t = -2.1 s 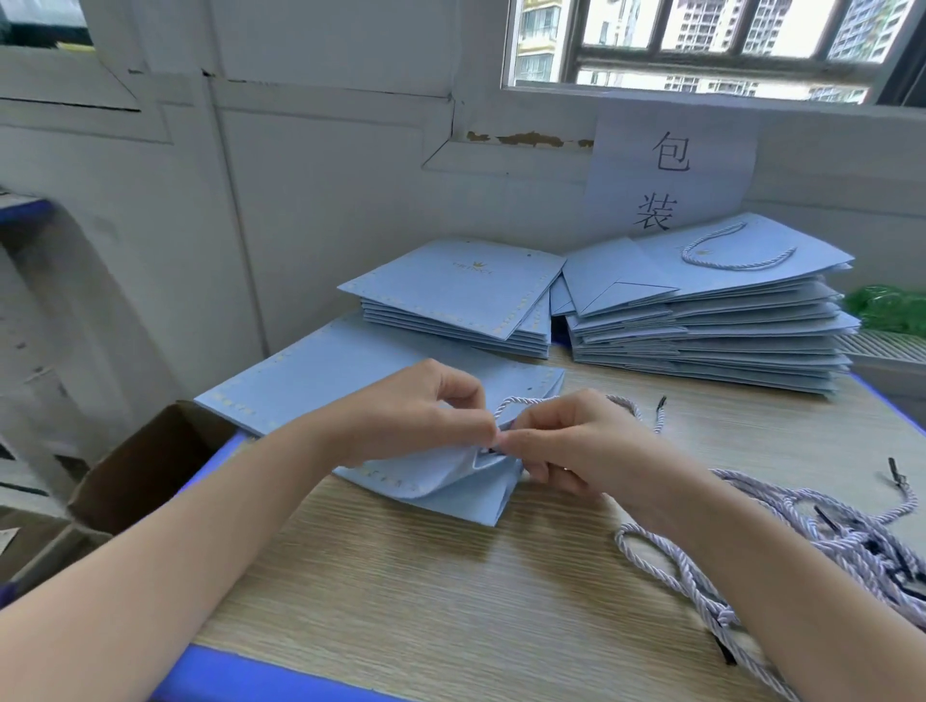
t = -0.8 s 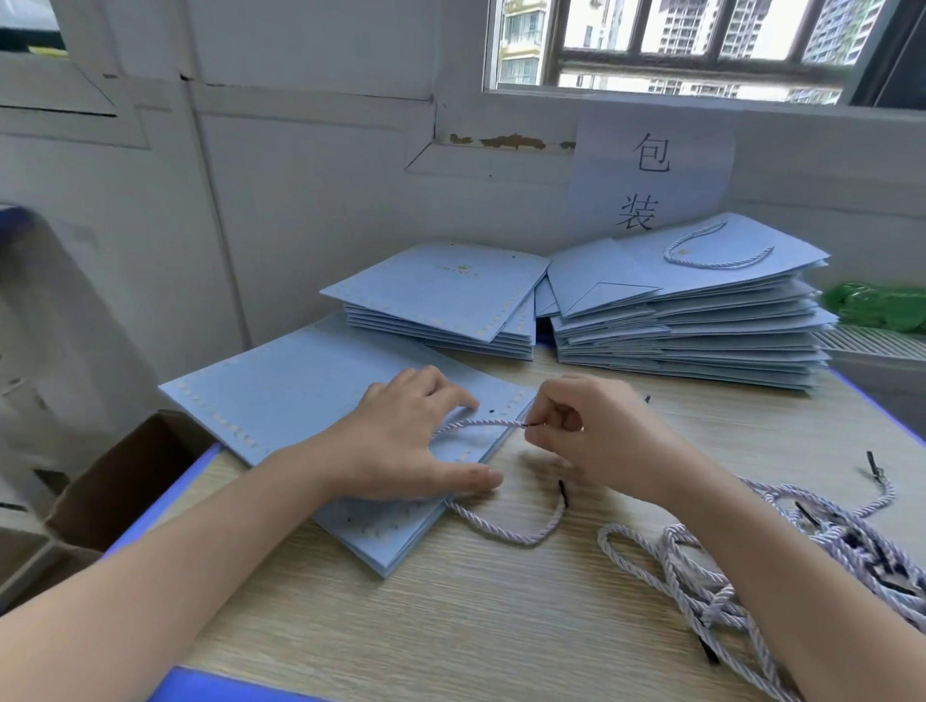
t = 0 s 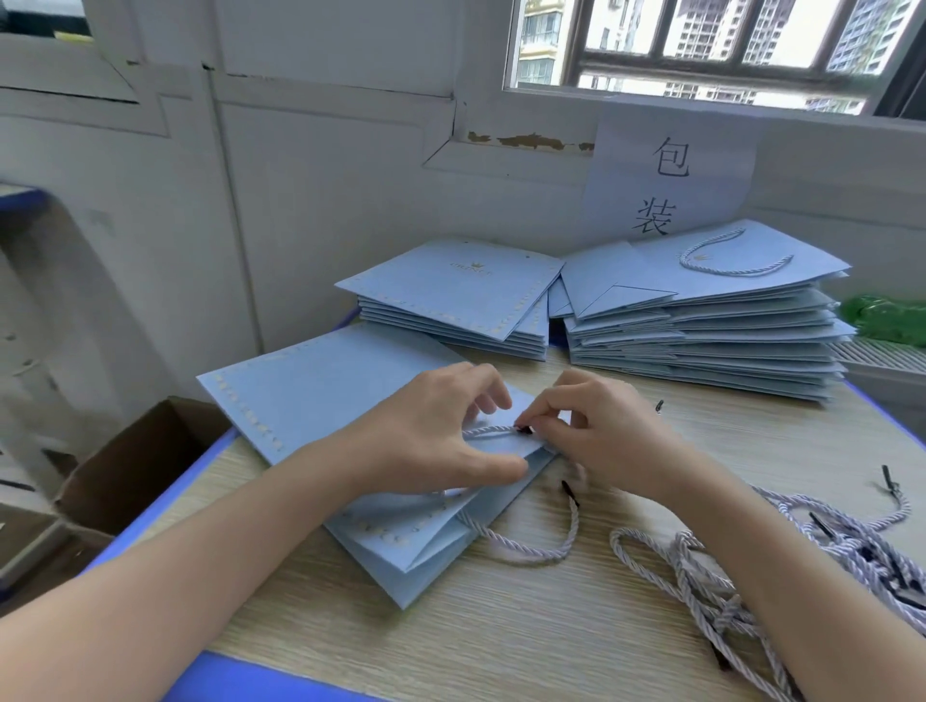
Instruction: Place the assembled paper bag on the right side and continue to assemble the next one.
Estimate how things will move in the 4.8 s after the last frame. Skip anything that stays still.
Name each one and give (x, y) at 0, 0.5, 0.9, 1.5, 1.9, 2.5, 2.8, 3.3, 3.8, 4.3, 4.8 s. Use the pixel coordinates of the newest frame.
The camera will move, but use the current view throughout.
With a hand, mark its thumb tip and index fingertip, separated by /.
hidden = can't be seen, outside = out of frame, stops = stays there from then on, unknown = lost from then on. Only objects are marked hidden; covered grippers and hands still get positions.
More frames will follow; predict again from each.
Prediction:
light blue paper bag: (369, 427) (369, 422) (365, 411) (380, 409) (385, 397) (503, 253) (386, 420) (364, 439) (354, 401) (368, 410) (366, 414)
twisted white cord with black tips: (485, 431) (478, 477) (495, 406) (509, 424) (509, 424) (654, 406) (557, 475) stops
twisted white cord with black tips: hidden hidden hidden hidden hidden hidden hidden (674, 480) (685, 507) (570, 423) (582, 507)
left hand: (529, 462)/(519, 415) (505, 385)/(486, 408) (526, 417)/(495, 406) (487, 496)/(509, 446) (488, 507)/(521, 431) (510, 345)/(502, 298) (537, 430)/(534, 398) (560, 501)/(532, 401) (511, 435)/(500, 386) (555, 508)/(525, 421) (561, 505)/(512, 431)
right hand: (529, 415)/(508, 428) (538, 388)/(540, 390) (553, 431)/(572, 444) (607, 391)/(626, 411) (578, 459)/(510, 421) (660, 288)/(638, 309) (550, 377)/(567, 418) (619, 404)/(632, 420) (561, 419)/(567, 418) (516, 432)/(507, 439) (501, 437)/(483, 439)

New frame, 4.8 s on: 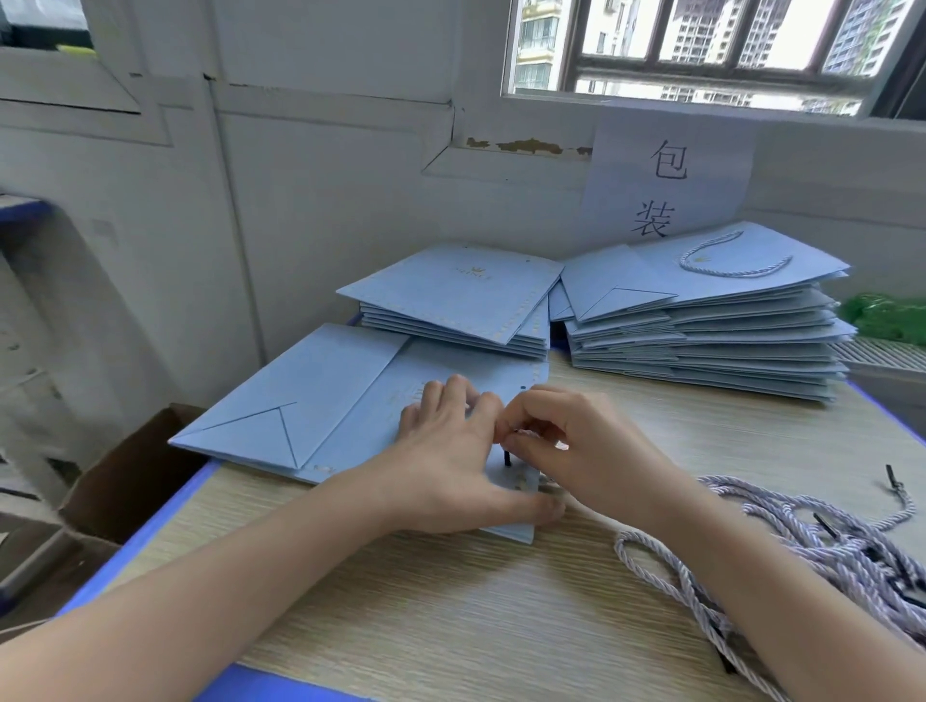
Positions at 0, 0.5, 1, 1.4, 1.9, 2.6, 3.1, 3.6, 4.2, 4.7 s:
light blue paper bag: (369, 420) (371, 418) (369, 410) (369, 413) (354, 414) (345, 422) (365, 462) (359, 461) (365, 439) (359, 425)
twisted white cord with black tips: (586, 510) (647, 525) (590, 477) (589, 488) (549, 422) (548, 431) (531, 452) (540, 467) (485, 464) (531, 398)
left hand: (564, 508)/(515, 435) (552, 479)/(516, 432) (504, 416)/(469, 453) (527, 437)/(507, 448) (515, 458)/(517, 415) (504, 411)/(489, 391) (557, 493)/(511, 446) (549, 492)/(514, 451) (506, 387)/(447, 417) (506, 406)/(489, 414)
right hand: (504, 441)/(486, 443) (515, 437)/(489, 446) (537, 413)/(529, 427) (499, 448)/(521, 470) (585, 415)/(601, 435) (601, 426)/(596, 433) (546, 424)/(538, 426) (521, 422)/(519, 424) (551, 392)/(546, 384) (594, 389)/(605, 403)

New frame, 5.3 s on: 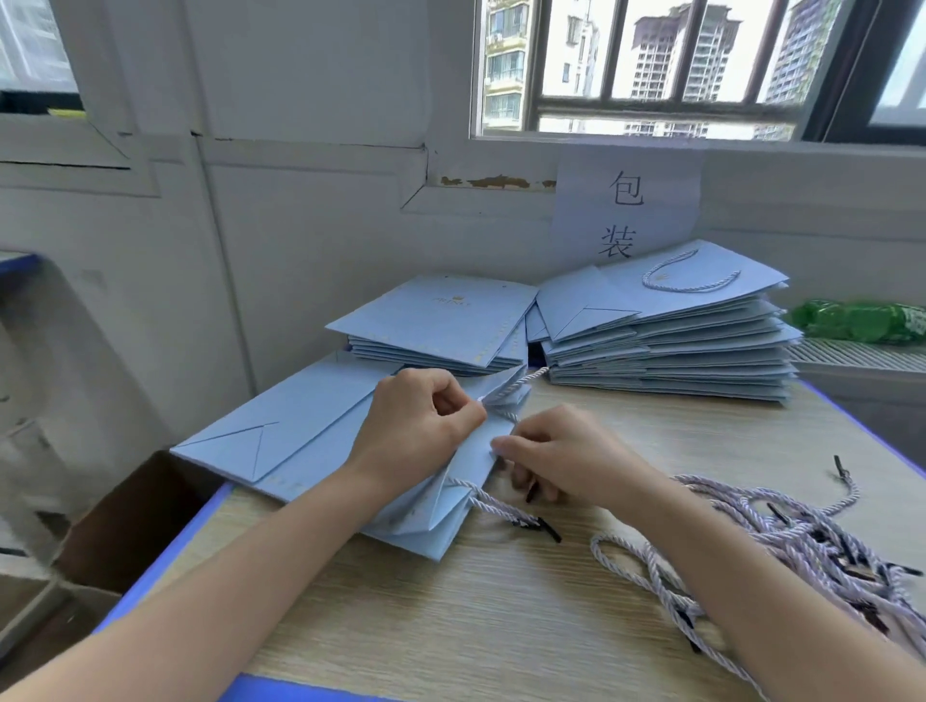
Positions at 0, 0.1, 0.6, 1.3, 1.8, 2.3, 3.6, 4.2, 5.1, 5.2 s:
light blue paper bag: (354, 441) (349, 444) (406, 325) (476, 374) (440, 366) (456, 373) (452, 582) (460, 581) (439, 563) (416, 497)
twisted white cord with black tips: (499, 512) (497, 499) (610, 81) (820, 79) (735, 105) (567, 320) hidden hidden hidden hidden
twisted white cord with black tips: (489, 398) (489, 380) (435, 195) (111, 31) (197, 92) (340, 280) (457, 555) (457, 555) (447, 537) (446, 463)
left hand: (483, 405)/(472, 422) (484, 394)/(474, 412) (465, 161)/(441, 185) (151, 60)/(149, 93) (196, 134)/(195, 153) (348, 337)/(330, 341) (402, 423)/(369, 427) (461, 431)/(448, 388) (453, 417)/(436, 382) (459, 358)/(447, 323)
right hand: (489, 439)/(507, 476) (484, 426)/(493, 462) (522, 232)/(542, 250) (859, 90)/(862, 138) (777, 110)/(782, 150) (566, 360)/(564, 399) (565, 419)/(574, 404) (468, 438)/(466, 399) (497, 414)/(520, 417) (515, 366)/(529, 350)

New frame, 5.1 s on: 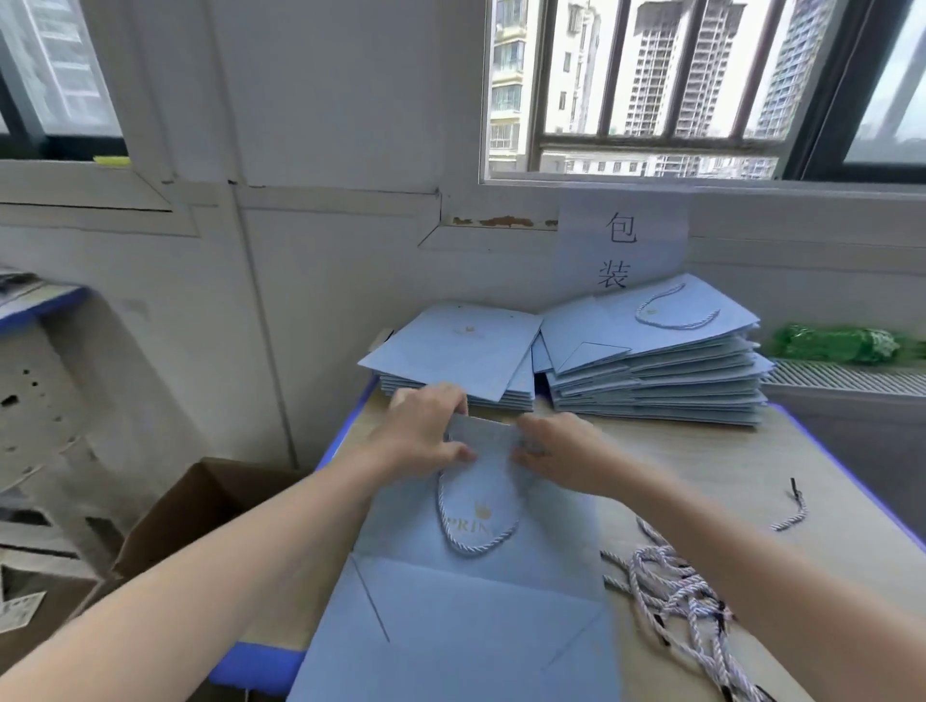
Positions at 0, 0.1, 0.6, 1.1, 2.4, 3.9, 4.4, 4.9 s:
light blue paper bag: (470, 572) (450, 518) (604, 317) (647, 311) (643, 324) stops
light blue paper bag: (456, 346) (456, 346) (456, 346) (461, 338) (416, 496) (418, 495) (414, 493) (412, 470)
twisted white cord with black tips: (475, 550) (471, 490) (603, 300) (630, 313) stops
twisted white cord with black tips: hidden hidden hidden hidden (599, 565) (575, 451) (608, 485) (608, 492)
left hand: (475, 449)/(460, 421) (478, 400)/(468, 371) (545, 341)/(524, 317) (526, 366)/(502, 340) (530, 501)/(512, 450) (530, 445)/(539, 450) (525, 470)/(497, 438) (547, 499)/(504, 458)
right hand: (511, 446)/(530, 448) (526, 407)/(536, 391) (662, 275)/(676, 239) (580, 346)/(582, 338) (599, 550)/(595, 545) (566, 423)/(556, 416) (553, 453)/(551, 454) (540, 457)/(536, 462)

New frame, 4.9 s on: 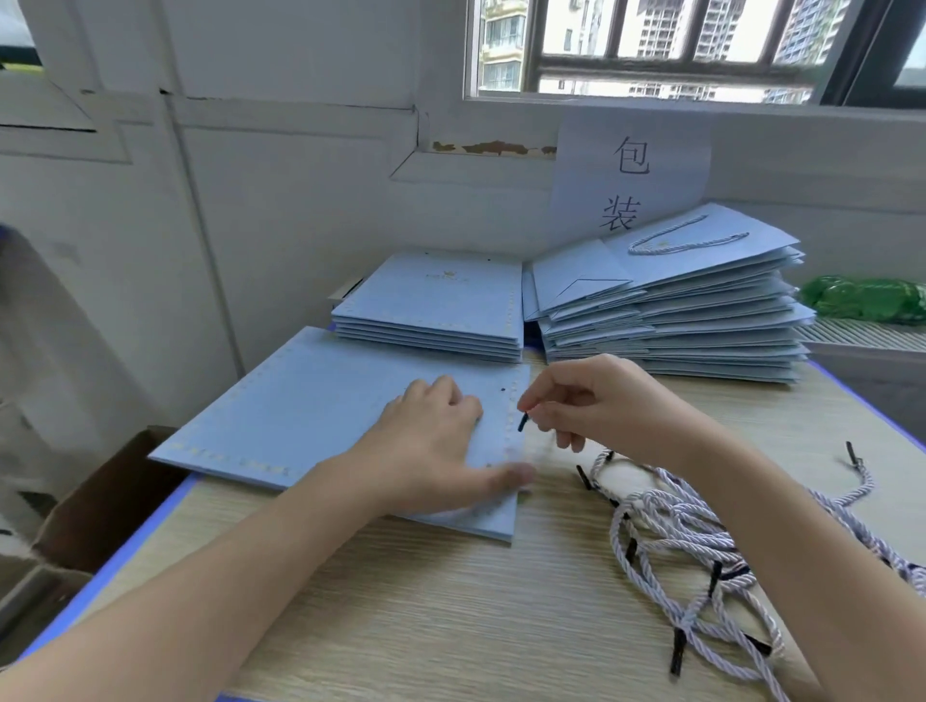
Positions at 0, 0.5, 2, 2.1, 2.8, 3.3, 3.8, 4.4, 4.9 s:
light blue paper bag: (354, 424) (351, 426) (339, 416) (337, 417) (351, 415) (353, 414) (341, 452) (346, 465) (344, 464)
twisted white cord with black tips: (615, 457) (513, 422) (501, 413) (491, 416) (512, 435) (492, 425) (499, 408) (499, 437) (496, 426)
left hand: (535, 465)/(482, 418) (528, 488)/(486, 433) (492, 438)/(461, 445) (491, 433)/(459, 452) (487, 433)/(471, 398) (491, 426)/(472, 389) (548, 484)/(491, 419) (541, 497)/(502, 433) (533, 496)/(494, 433)
right hand: (527, 412)/(521, 417) (493, 438)/(483, 423) (507, 395)/(486, 401) (503, 402)/(493, 421) (581, 403)/(590, 426) (547, 411)/(543, 403) (533, 405)/(536, 404) (517, 425)/(503, 422) (500, 420)/(504, 420)

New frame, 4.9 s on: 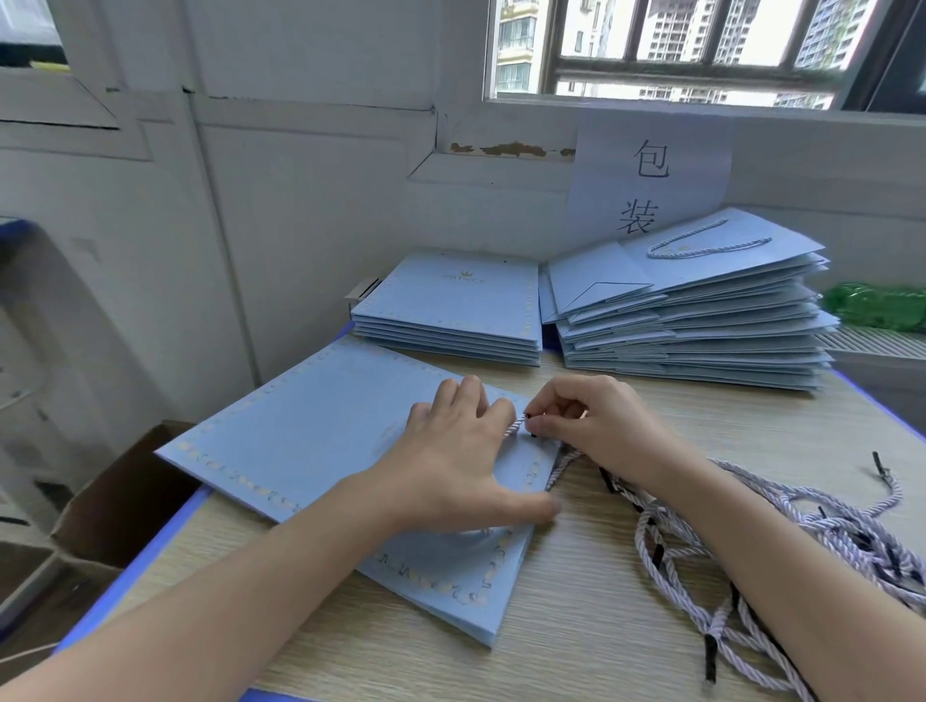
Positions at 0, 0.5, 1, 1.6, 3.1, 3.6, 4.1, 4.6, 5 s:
light blue paper bag: (369, 463) (377, 440) (366, 438) (372, 438) (396, 407) (486, 286) (389, 455) stops
twisted white cord with black tips: (517, 428) (527, 475) (536, 445) (497, 405) (527, 410) (653, 374) (584, 457) stops
twisted white cord with black tips: hidden hidden hidden hidden hidden hidden hidden (667, 450) (634, 462)
left hand: (557, 499)/(514, 435) (528, 433)/(494, 444) (557, 486)/(512, 423) (507, 416)/(472, 438) (539, 501)/(545, 430) (519, 355)/(517, 330) (543, 458)/(522, 406) (532, 456)/(527, 409) (586, 487)/(510, 425)
right hand: (520, 422)/(525, 422) (552, 414)/(504, 410) (546, 413)/(540, 427) (515, 405)/(521, 411) (582, 437)/(517, 415) (628, 289)/(622, 318) (599, 401)/(601, 415) (622, 376)/(623, 389) (585, 396)/(583, 398)

